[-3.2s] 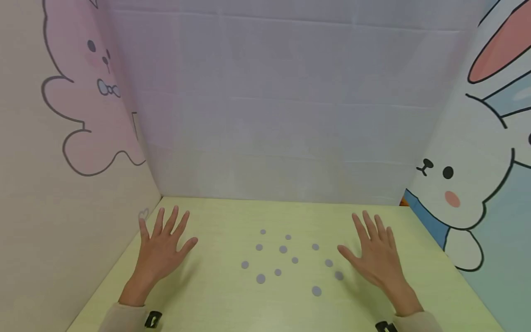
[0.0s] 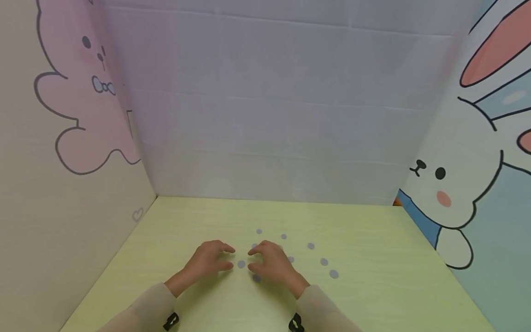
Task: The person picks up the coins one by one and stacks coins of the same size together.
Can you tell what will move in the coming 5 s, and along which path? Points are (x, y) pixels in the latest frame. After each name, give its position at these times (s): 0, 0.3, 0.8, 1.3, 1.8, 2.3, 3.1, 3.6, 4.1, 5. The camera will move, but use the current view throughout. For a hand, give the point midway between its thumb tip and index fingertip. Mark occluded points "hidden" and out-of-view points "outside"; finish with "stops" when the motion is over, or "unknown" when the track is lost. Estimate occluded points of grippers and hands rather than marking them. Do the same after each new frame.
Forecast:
silver coin: (241, 264) (241, 264) (241, 264) (239, 264) (233, 264) (227, 261) stops
left hand: (232, 260) (234, 263) (235, 265) (235, 265) (231, 262) (223, 260) stops
right hand: (247, 262) (246, 264) (244, 266) (241, 264) (234, 263) (227, 260) (227, 262) (248, 250) (270, 241) (262, 243)

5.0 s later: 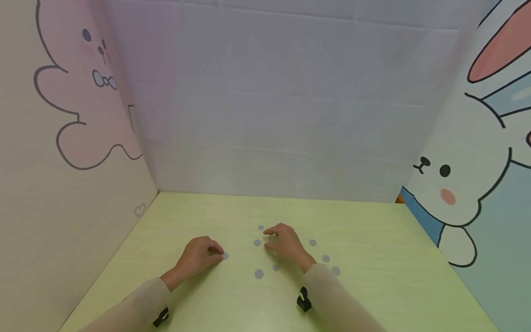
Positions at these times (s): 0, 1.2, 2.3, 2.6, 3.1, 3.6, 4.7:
silver coin: (257, 243) (257, 243) (237, 252) (229, 255) (226, 256) stops
right hand: (264, 240) (256, 244) (237, 253) (230, 255) (226, 255) stops

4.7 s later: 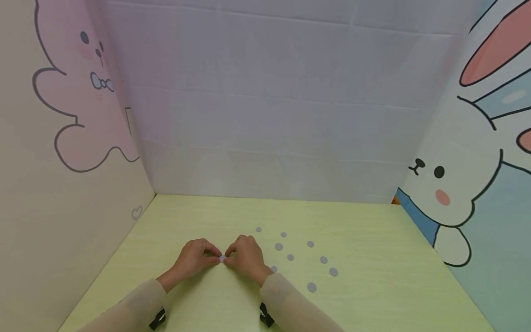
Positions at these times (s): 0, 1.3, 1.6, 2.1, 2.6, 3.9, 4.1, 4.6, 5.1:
large silver coin: (257, 276) (257, 276) (257, 276) (257, 276) (257, 276) (252, 265) (250, 263) (245, 260) (239, 259)
right hand: (224, 260) (236, 256) (250, 255) (259, 271) (260, 276) (252, 264) (250, 263) (245, 261) (240, 259)

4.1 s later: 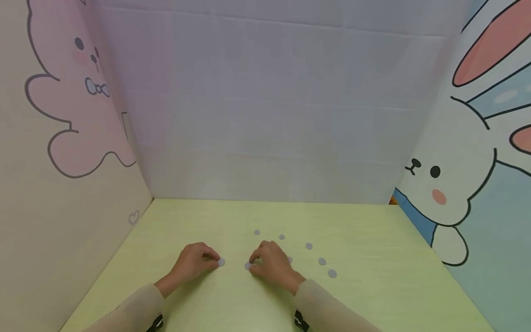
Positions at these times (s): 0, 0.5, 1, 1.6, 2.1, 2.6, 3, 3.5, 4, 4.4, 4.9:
large silver coin: (248, 266) (242, 263) (237, 262) stops
left hand: (218, 263) (217, 263) (217, 263) (217, 263) (220, 261) (230, 262) (232, 263) stops
right hand: (248, 266) (243, 264) (238, 263) (237, 263) (237, 263) (237, 262) (237, 263) (237, 262) (238, 263) (254, 250) (279, 238)

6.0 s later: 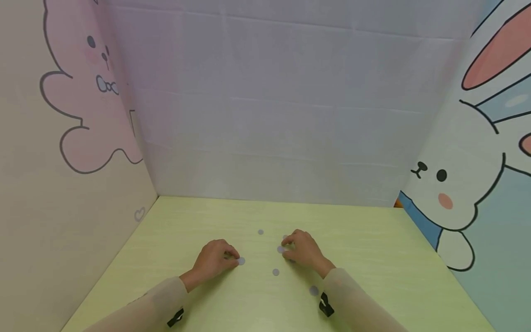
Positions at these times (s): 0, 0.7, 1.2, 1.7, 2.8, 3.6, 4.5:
large silver coin: (280, 249) (280, 249) (279, 251) (268, 254) (244, 259) stops
right hand: (281, 250) (280, 251) (278, 252) (267, 255) (245, 260) stops

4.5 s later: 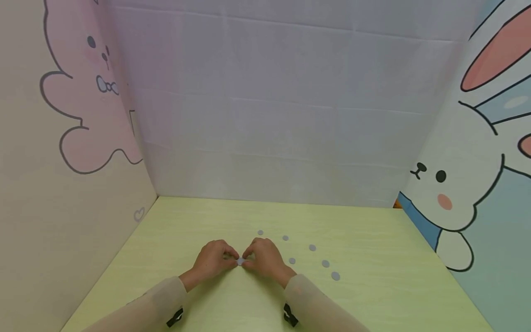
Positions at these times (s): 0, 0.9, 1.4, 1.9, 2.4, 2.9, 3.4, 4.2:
right hand: (241, 261) (241, 261) (240, 261) (240, 261) (244, 262) (264, 240) (264, 234) (259, 234)

